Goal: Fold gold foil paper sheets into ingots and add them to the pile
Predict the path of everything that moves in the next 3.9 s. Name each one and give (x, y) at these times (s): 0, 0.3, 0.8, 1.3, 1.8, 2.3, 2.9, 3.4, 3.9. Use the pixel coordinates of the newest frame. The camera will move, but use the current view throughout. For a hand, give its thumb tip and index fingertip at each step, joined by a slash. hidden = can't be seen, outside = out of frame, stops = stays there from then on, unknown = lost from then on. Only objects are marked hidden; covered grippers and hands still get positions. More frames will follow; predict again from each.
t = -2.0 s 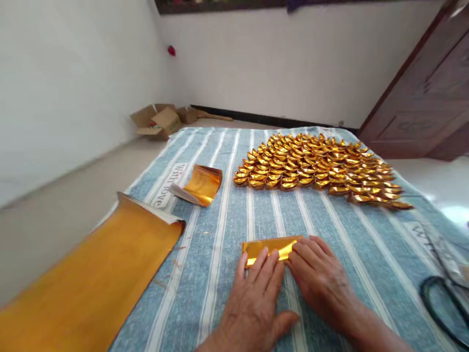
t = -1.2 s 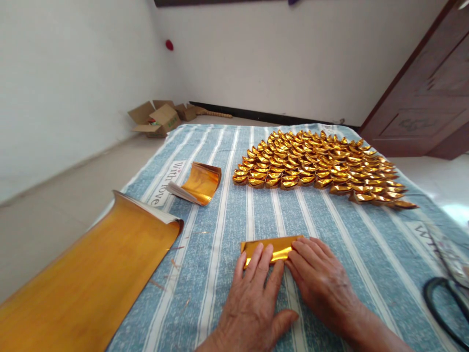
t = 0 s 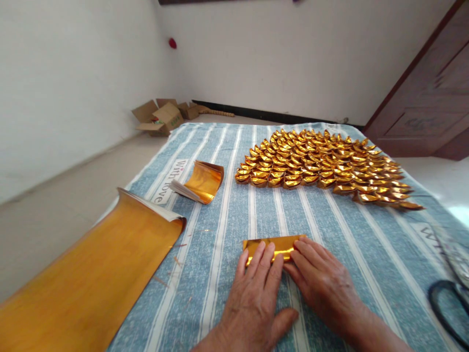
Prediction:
small folded gold foil sheet: (275, 250) (275, 250) (275, 250) (277, 250) (279, 251) (275, 250) (268, 250) (265, 242) (268, 241)
left hand: (285, 306)/(284, 260) (288, 309)/(282, 260) (293, 309)/(283, 259) (296, 308)/(283, 259) (298, 308)/(283, 260) (285, 308)/(281, 262) (253, 288)/(257, 267) (245, 272)/(248, 256) (249, 274)/(250, 256)
right hand: (289, 262)/(288, 259) (291, 256)/(290, 263) (289, 253)/(289, 259) (305, 250)/(305, 255) (317, 242)/(313, 240) (287, 252)/(279, 244) (284, 253)/(277, 247) (282, 245)/(279, 237) (283, 242)/(282, 238)

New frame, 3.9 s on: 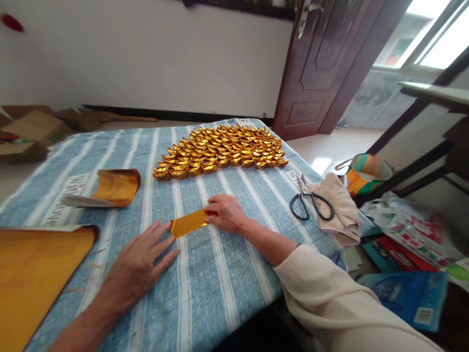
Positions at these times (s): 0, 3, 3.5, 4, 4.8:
small folded gold foil sheet: (190, 223) (196, 218) (197, 219) (200, 217) (200, 221)
right hand: (204, 220)/(204, 217) (206, 214)/(209, 212) (203, 217)/(203, 219) (185, 244)/(190, 245) (194, 237)/(196, 251)

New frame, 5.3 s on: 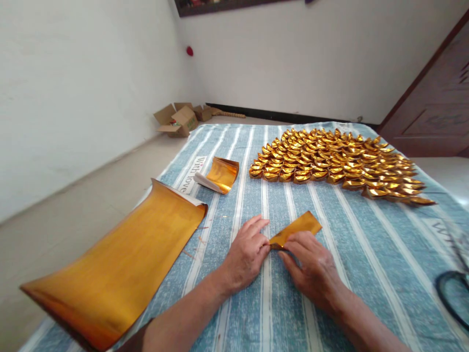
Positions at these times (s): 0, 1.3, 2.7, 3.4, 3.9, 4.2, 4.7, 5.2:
left hand: (267, 244)/(270, 249) (287, 286)/(289, 254) (289, 287)/(290, 253) (294, 289)/(290, 254) (298, 288)/(292, 251) (299, 290)/(291, 252) (301, 293)/(290, 251) (291, 293)/(278, 250)
right hand: (285, 249)/(282, 255) (290, 241)/(289, 254) (290, 239)/(290, 254) (292, 239)/(290, 255) (294, 241)/(292, 256) (297, 242)/(294, 255) (292, 260)/(284, 252) (293, 260)/(286, 256)

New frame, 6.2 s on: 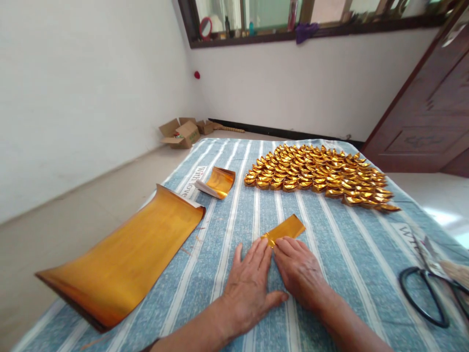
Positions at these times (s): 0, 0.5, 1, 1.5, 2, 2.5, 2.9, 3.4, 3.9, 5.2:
small folded gold foil sheet: (282, 232) (284, 236) (276, 243) (273, 244) (269, 241) (265, 244) (266, 259) (268, 253) (273, 243) (274, 236)
left hand: (283, 295)/(275, 249) (273, 273)/(271, 245) (263, 244)/(269, 240) (258, 239)/(265, 233) (253, 236)/(262, 231) (257, 233)/(264, 233) (272, 244)/(276, 247) (269, 243)/(273, 244) (270, 265)/(274, 252) (265, 253)/(270, 257)
right hand: (276, 256)/(272, 257) (277, 255)/(277, 268) (264, 272)/(264, 279) (294, 250)/(284, 249) (291, 263)/(278, 248) (278, 248)/(276, 242) (278, 242)/(269, 234) (275, 241)/(271, 236) (274, 253)/(274, 234) (276, 255)/(276, 240)

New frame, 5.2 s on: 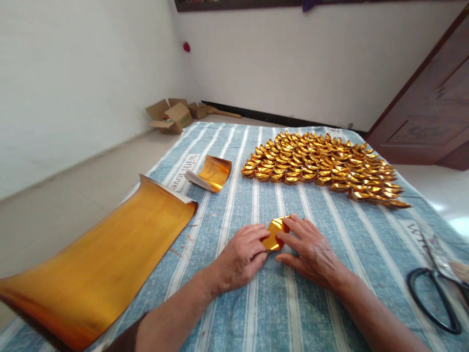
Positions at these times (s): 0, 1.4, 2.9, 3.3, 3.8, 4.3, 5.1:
left hand: (265, 255)/(270, 259) (262, 237)/(262, 245) (285, 287)/(275, 259) (285, 286)/(276, 256) stops
right hand: (277, 256)/(277, 239) (281, 244)/(269, 236) (278, 247)/(269, 236) (279, 247)/(269, 235) (279, 247)/(269, 235) (279, 247)/(269, 235) (276, 245)/(269, 236)

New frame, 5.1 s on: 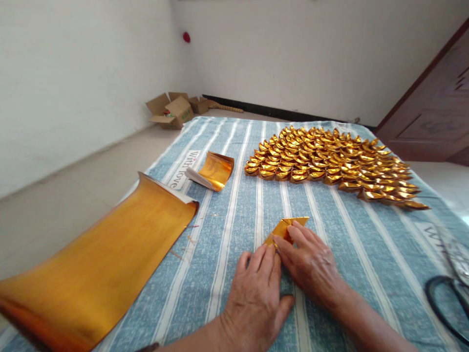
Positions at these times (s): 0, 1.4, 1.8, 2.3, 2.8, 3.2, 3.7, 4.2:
left hand: (294, 294)/(284, 258) (289, 294)/(282, 251) (291, 295)/(283, 253) (292, 296)/(282, 253) (295, 292)/(284, 251) (286, 289)/(278, 251) (269, 283)/(264, 256) (268, 274)/(275, 261)
right hand: (281, 247)/(274, 237) (283, 239)/(277, 237) (285, 240)/(279, 235) (288, 242)/(280, 235) (288, 249)/(278, 246) (293, 256)/(277, 246) (289, 258)/(281, 254) (286, 258)/(279, 251)

